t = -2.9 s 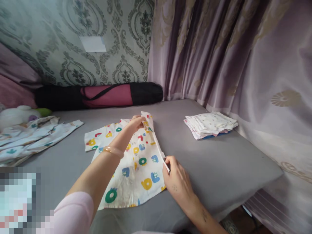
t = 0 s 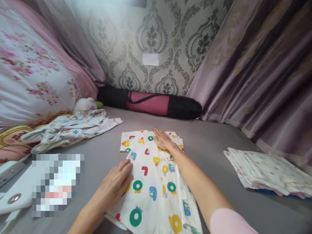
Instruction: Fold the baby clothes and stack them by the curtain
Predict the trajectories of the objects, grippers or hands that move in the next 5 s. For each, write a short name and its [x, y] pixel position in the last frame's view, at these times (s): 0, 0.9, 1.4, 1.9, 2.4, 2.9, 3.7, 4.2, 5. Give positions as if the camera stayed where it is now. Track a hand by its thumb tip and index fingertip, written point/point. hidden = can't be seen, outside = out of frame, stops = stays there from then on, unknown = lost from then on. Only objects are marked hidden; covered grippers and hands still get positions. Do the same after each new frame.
white baby shirt with colorful letters: [153, 175] [153, 175] [153, 175] [151, 177] [154, 176] [166, 182] stops
left hand: [130, 178]/[134, 166] [130, 178]/[132, 171] [121, 184]/[118, 180] [120, 190]/[112, 199] unknown
right hand: [153, 136]/[154, 131] [170, 156]/[171, 145] [174, 196]/[173, 175] [124, 146]/[124, 147] [125, 141]/[125, 140] [160, 142]/[160, 141] [151, 140]/[152, 133] [148, 135]/[152, 130] [157, 141]/[159, 134]

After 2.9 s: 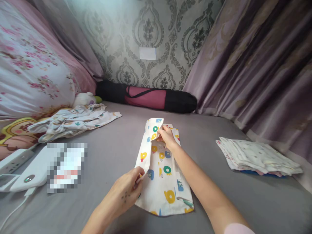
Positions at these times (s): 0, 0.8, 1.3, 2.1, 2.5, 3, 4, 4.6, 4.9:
left hand: [143, 179]/[143, 181] [146, 180]/[150, 163] [149, 183]/[152, 165] [147, 180]/[149, 166] [141, 172]/[144, 163] [125, 163]/[127, 156] [146, 184]/[149, 166] [155, 215]/[159, 206] [155, 207]/[156, 209]
right hand: [158, 131]/[157, 130] [149, 131]/[151, 124] [146, 126]/[150, 122] [155, 131]/[157, 125] [155, 135]/[156, 128] [142, 151]/[144, 140] [165, 186]/[166, 162] [169, 222]/[159, 199] [168, 219]/[159, 198]

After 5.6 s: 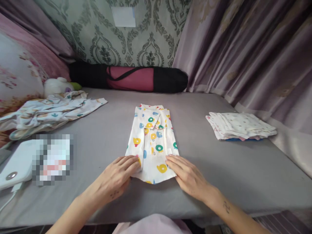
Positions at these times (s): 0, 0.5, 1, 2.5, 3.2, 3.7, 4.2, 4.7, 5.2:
white baby shirt with colorful letters: [153, 142] [153, 132] stops
left hand: [126, 174]/[142, 167] [131, 146]/[133, 145] [134, 143]/[134, 135] [136, 145]/[140, 135] [122, 133]/[125, 129] [118, 131]/[123, 129] [146, 145]/[149, 133] [148, 148]/[151, 136] [147, 153]/[149, 150]
right hand: [180, 172]/[164, 163] [175, 147]/[171, 147] [176, 143]/[174, 138] [154, 156]/[143, 145] [138, 154]/[128, 144] [125, 158]/[117, 147] [161, 136]/[159, 123] [159, 139]/[158, 127] [160, 157]/[155, 147]

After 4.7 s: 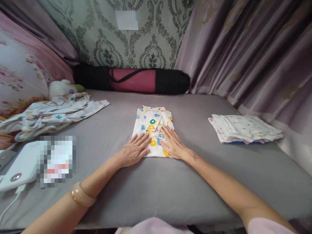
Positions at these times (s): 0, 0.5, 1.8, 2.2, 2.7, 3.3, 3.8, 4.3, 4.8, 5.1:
white baby shirt with colorful letters: [155, 133] [155, 133] [154, 149] [156, 132] [154, 129] stops
left hand: [150, 151]/[152, 138] [149, 156]/[151, 153] [121, 169]/[137, 163] [138, 125]/[137, 127] [138, 119]/[139, 122] [138, 122]/[133, 124] [139, 133]/[134, 135] [135, 137]/[133, 134] [153, 126]/[154, 119] [154, 128]/[154, 121]
right hand: [161, 142]/[160, 129] [163, 161]/[157, 150] [191, 169]/[173, 165] [177, 125]/[175, 125] [172, 118]/[171, 120] [177, 119]/[176, 125] [173, 131]/[176, 136] [176, 136]/[175, 135] [158, 125]/[157, 116] [157, 128]/[155, 120]

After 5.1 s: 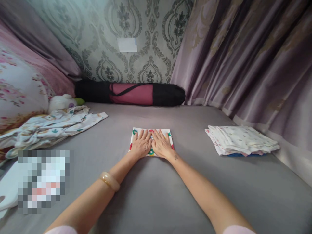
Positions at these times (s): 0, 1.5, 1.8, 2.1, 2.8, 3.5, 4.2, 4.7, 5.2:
left hand: [151, 140]/[151, 133] [138, 140]/[137, 133] [137, 140]/[137, 133] [136, 139]/[137, 133] [134, 137]/[136, 133] [127, 133]/[131, 129] [134, 133]/[135, 130] [150, 138]/[150, 132] [145, 137]/[142, 131]
right hand: [154, 141]/[152, 132] [160, 136]/[162, 129] [160, 136]/[162, 129] [153, 135]/[156, 128] [144, 137]/[147, 130] [133, 138]/[136, 129] [149, 136]/[151, 128] [153, 139]/[152, 131] [158, 137]/[161, 130]

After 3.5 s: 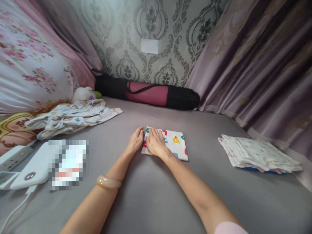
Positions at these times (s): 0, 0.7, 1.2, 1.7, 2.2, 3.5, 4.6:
white baby shirt with colorful letters: [165, 143] [165, 143] [165, 143] [165, 143] [165, 143] [169, 135] [170, 145]
left hand: [142, 131]/[145, 128] [149, 132]/[148, 129] [163, 139]/[162, 133] [158, 138]/[154, 131] [154, 136]/[147, 129] [155, 125]/[150, 119] [166, 137]/[168, 131]
right hand: [147, 136]/[150, 128] [163, 137]/[165, 129] [166, 141]/[165, 133] [171, 139]/[174, 133] [175, 139]/[180, 134] [188, 133]/[185, 130] [170, 138]/[170, 129]

